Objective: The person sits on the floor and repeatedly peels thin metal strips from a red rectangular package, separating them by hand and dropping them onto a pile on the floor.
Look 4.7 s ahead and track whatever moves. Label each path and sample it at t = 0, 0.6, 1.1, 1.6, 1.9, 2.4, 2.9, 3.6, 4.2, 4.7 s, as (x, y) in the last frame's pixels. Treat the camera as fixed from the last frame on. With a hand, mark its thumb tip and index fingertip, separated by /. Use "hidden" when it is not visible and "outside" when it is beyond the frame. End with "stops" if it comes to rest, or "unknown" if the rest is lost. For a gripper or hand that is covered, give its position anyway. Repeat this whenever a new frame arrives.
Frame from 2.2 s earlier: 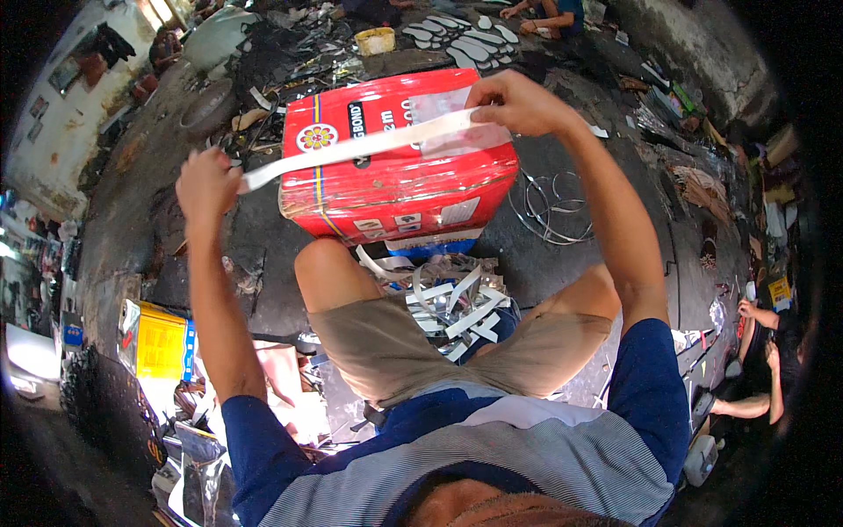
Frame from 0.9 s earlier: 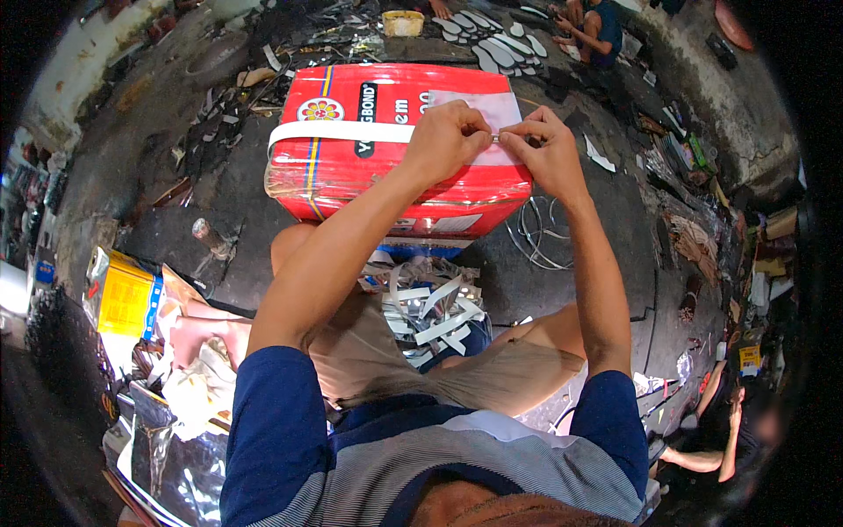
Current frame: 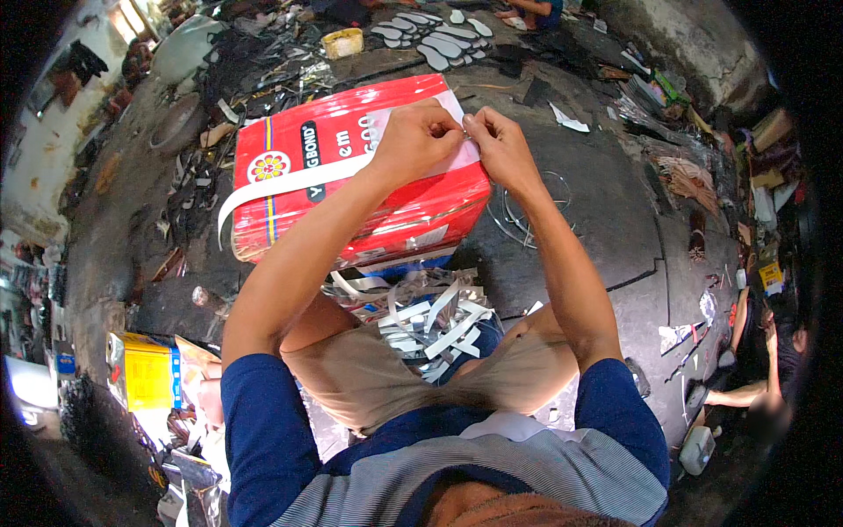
white and silver strip: (323, 174) (329, 172) (323, 181) (334, 176) (348, 176) (462, 185) (469, 195) (481, 231) hidden hidden
left hand: (457, 136)/(453, 133) (465, 131)/(459, 130) (461, 133)/(458, 132) (461, 133)/(460, 132) (459, 135)/(458, 134) (458, 137)/(461, 134) (456, 144)/(471, 132) (483, 165)/(493, 147) (445, 319)/(436, 309) (483, 343)/(475, 306)
right hand: (465, 117)/(472, 138) (476, 85)/(474, 120) (462, 141)/(461, 147) (460, 199)/(458, 205) (463, 216)/(464, 221) (468, 235)/(476, 236) (488, 233)/(495, 234) (524, 228)/(527, 230) (504, 238)/(502, 234) (484, 318)/(488, 305)

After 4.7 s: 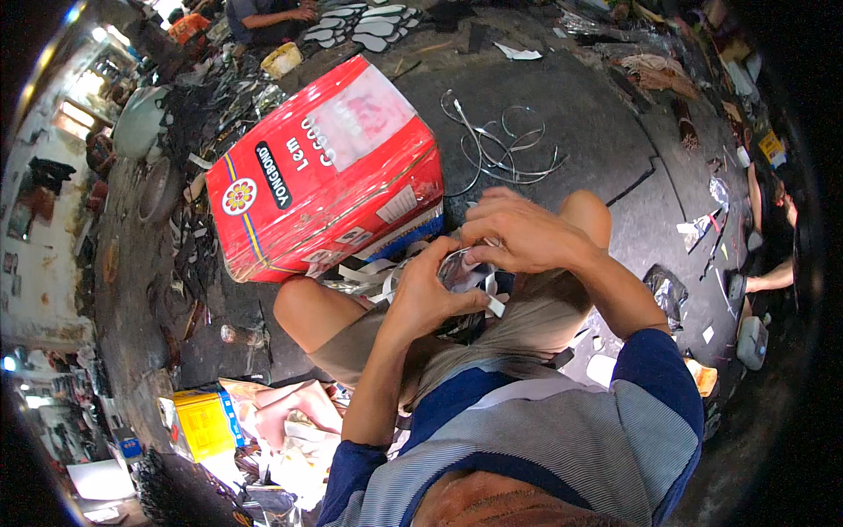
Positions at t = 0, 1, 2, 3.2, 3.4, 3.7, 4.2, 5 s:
white and silver strip: (461, 270) (333, 226) (285, 191) (285, 187) (281, 195) (286, 191) (291, 183) (302, 195)
left hand: (482, 287)/(465, 254) (267, 267)/(263, 236) (376, 122)/(371, 116) (379, 111)/(370, 111) (382, 110)/(376, 108) (393, 102)/(389, 102) stops
right hand: (471, 261)/(473, 248) (411, 185)/(427, 190) (394, 110)/(389, 101) (391, 100)/(396, 94) (387, 86)/(405, 98) (400, 83)/(412, 100) (381, 66)/(400, 83) (432, 155)/(436, 162)

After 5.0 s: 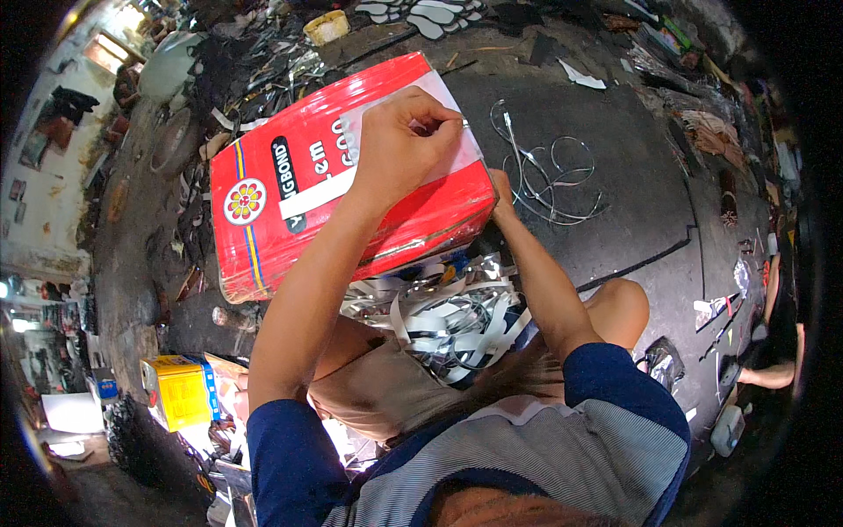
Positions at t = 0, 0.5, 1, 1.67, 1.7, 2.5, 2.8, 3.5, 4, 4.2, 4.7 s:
white and silver strip: (320, 194) (343, 182) (470, 172) (481, 179) (474, 184) hidden hidden hidden hidden hidden hidden
white and silver strip: hidden hidden hidden hidden hidden hidden hidden (471, 314) (413, 297) (330, 288) (301, 232)
left hand: (454, 123)/(453, 119) (446, 123)/(447, 121) (448, 125)/(452, 119) (447, 165)/(453, 127) (445, 170)/(448, 128) (488, 160)/(490, 110) (500, 330)/(507, 284) (479, 331)/(465, 287) (348, 337)/(346, 331) (346, 336)/(341, 329) (212, 298)/(210, 296)
right hand: (471, 170)/(473, 177) (478, 202)/(481, 207) (487, 214)/(494, 213) (514, 211)/(520, 210) (511, 212)/(519, 211) (474, 300)/(478, 293) (463, 303)/(463, 290) (499, 310)/(516, 272) (519, 342)/(536, 310) (480, 324)/(460, 277) (455, 168)/(469, 164)

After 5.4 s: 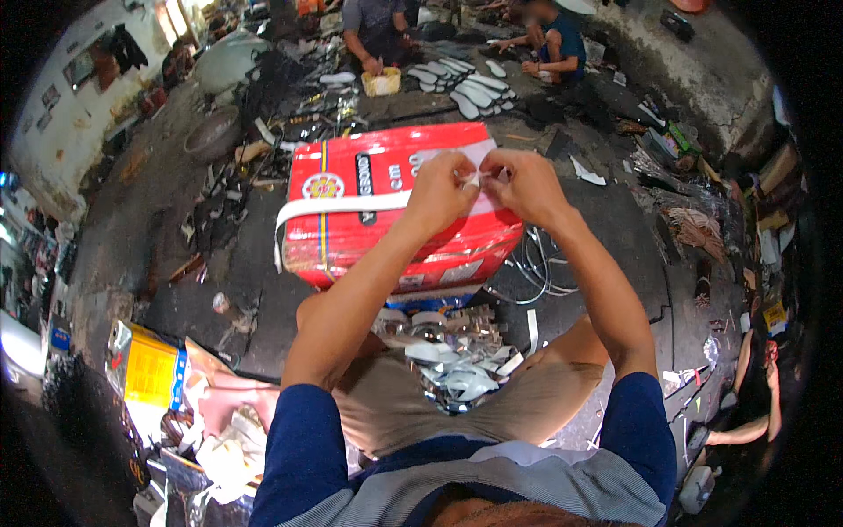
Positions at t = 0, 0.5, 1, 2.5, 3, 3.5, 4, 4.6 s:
white and silver strip: (362, 203) (368, 203) (365, 199) (367, 205) (373, 205) (361, 216) (401, 206) (505, 237)
left hand: (475, 185)/(470, 169) (475, 192)/(473, 184) (476, 195)/(469, 187) (506, 180)/(500, 180) (497, 179)/(495, 180) (501, 178)/(500, 178) (508, 175)/(507, 176) (495, 187)/(506, 178)
right hand: (489, 181)/(489, 172) (493, 192)/(496, 189) (493, 193)/(494, 184) (515, 176)/(513, 184) (500, 150)/(507, 161) (484, 224)/(483, 231) (492, 261)/(493, 265) (499, 279)/(502, 281)

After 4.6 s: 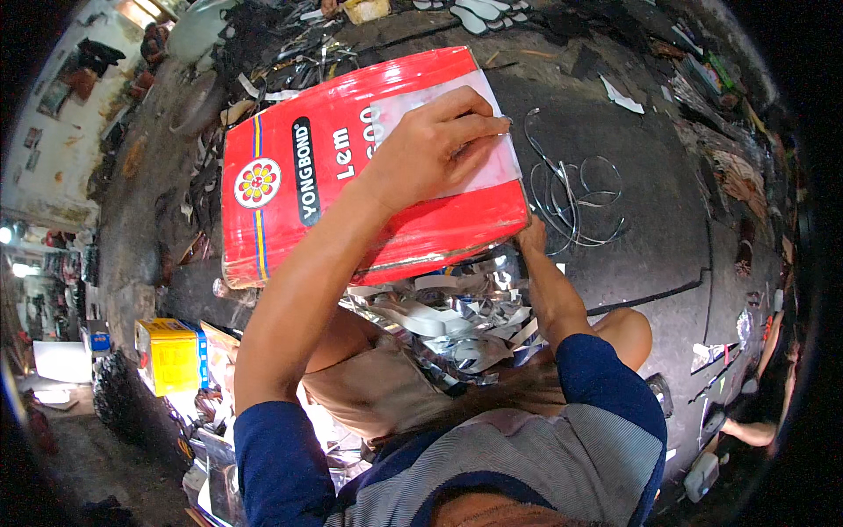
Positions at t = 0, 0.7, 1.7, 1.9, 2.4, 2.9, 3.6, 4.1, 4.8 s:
white and silver strip: (523, 184) (540, 197) hidden hidden hidden hidden hidden hidden hidden
white and silver strip: hidden hidden hidden hidden (469, 342) (331, 179) (321, 173) (314, 171) (315, 170)
left hand: (491, 141)/(506, 129) (503, 168)/(515, 126) (496, 299)/(514, 263) (492, 335)/(498, 289) (469, 348)/(471, 336) (190, 208)/(178, 194) (462, 147)/(457, 139) (462, 141)/(458, 130) (458, 132)/(454, 125)
right hand: (521, 222)/(525, 224) (566, 229)/(569, 232) (475, 285)/(476, 274) (481, 323)/(478, 307) (536, 325)/(536, 311) (483, 137)/(483, 115) (486, 148)/(489, 134) (488, 142)/(484, 126) (481, 121)/(499, 115)

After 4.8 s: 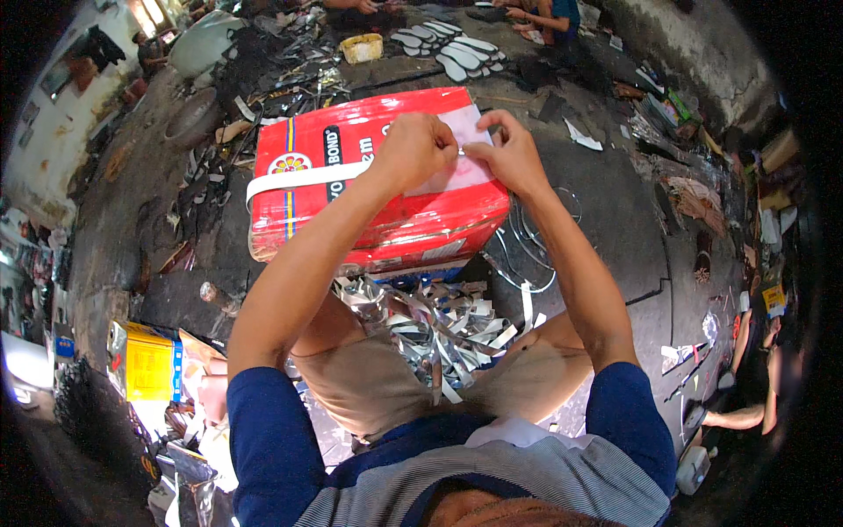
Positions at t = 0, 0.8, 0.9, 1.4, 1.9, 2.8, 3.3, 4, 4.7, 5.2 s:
white and silver strip: (332, 174) (346, 177) (344, 177) (352, 177) (392, 176) (497, 200) (519, 232) hidden hidden hidden
white and silver strip: hidden hidden hidden hidden hidden hidden hidden hidden (479, 320) (443, 346)
left hand: (451, 151)/(448, 147) (485, 139)/(483, 138) (483, 142)/(482, 140) (484, 140)/(483, 137) (487, 145)/(486, 142) (477, 157)/(487, 147) (485, 161)/(498, 138) (491, 172)/(496, 133) (444, 308)/(440, 303) (466, 324)/(452, 316)
right hand: (468, 145)/(482, 141) (506, 115)/(492, 146) (488, 103)/(491, 130) (478, 177)/(474, 184) (474, 225)/(477, 229) (496, 251)/(501, 253) (528, 263)/(532, 264) (431, 320)/(436, 317) (508, 282)/(507, 291) (465, 340)/(470, 285)

